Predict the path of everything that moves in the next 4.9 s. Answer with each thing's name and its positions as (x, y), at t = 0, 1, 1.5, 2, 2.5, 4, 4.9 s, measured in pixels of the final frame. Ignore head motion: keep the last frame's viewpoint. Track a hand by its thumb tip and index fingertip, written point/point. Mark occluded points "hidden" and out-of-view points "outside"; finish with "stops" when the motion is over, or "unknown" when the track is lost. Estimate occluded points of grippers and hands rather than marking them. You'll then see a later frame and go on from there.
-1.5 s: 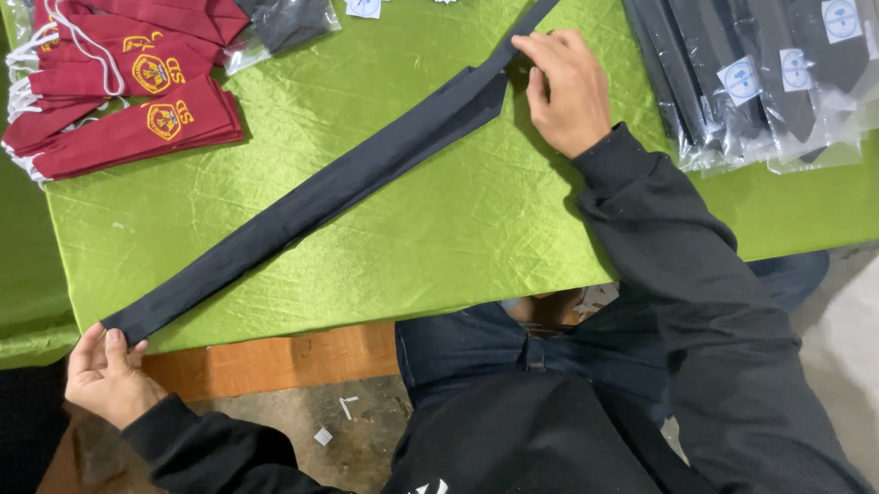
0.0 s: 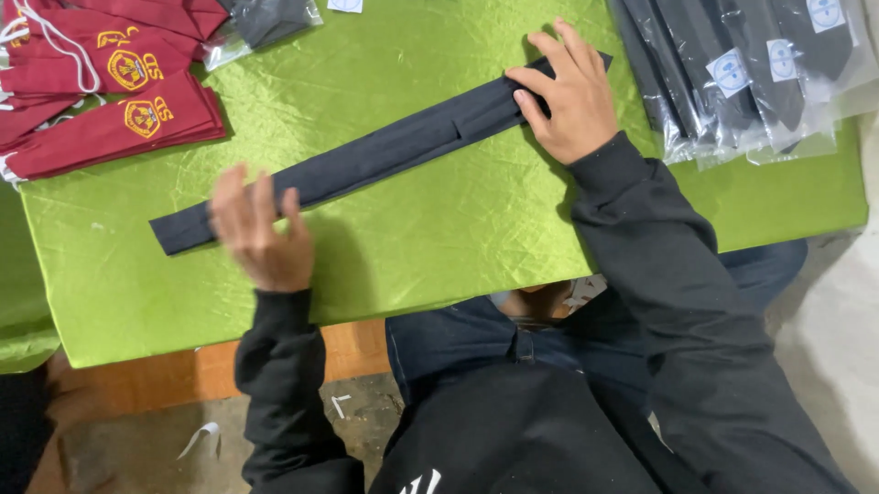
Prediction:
dark navy necktie: (385, 151) (392, 147) (372, 157) (384, 149) (386, 151) (385, 152) (491, 111)
left hand: (279, 187)/(268, 176) (244, 228)/(188, 199) (461, 176)/(446, 125) (363, 194)/(320, 146) (313, 177)/(245, 146) (180, 235)/(128, 234) (407, 185)/(406, 145)
right hand: (518, 90)/(511, 72) (522, 90)/(514, 50) (520, 90)/(515, 48) (519, 94)/(514, 50) (517, 97)/(514, 52) (565, 78)/(564, 54) (560, 66)/(574, 39)

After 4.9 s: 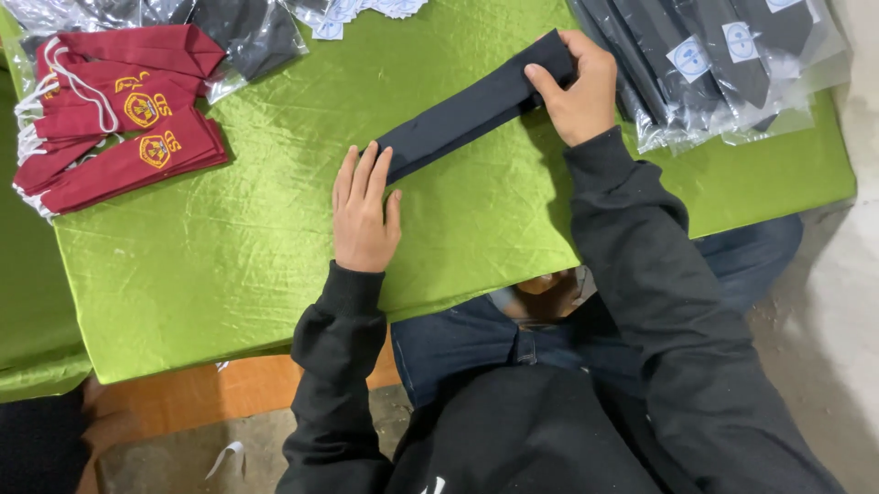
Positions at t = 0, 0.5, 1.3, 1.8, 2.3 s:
dark navy necktie: (467, 113) (505, 104) (470, 150) (477, 150) (461, 119)
left hand: (394, 189)/(389, 151) (384, 176)/(405, 159) (484, 232)/(475, 196) (469, 158)/(455, 131) (445, 215)/(447, 219)
right hand: (529, 66)/(539, 39) (432, 178)/(402, 141) (447, 54)/(459, 7) (447, 48)/(436, 39) (475, 42)/(471, 38)

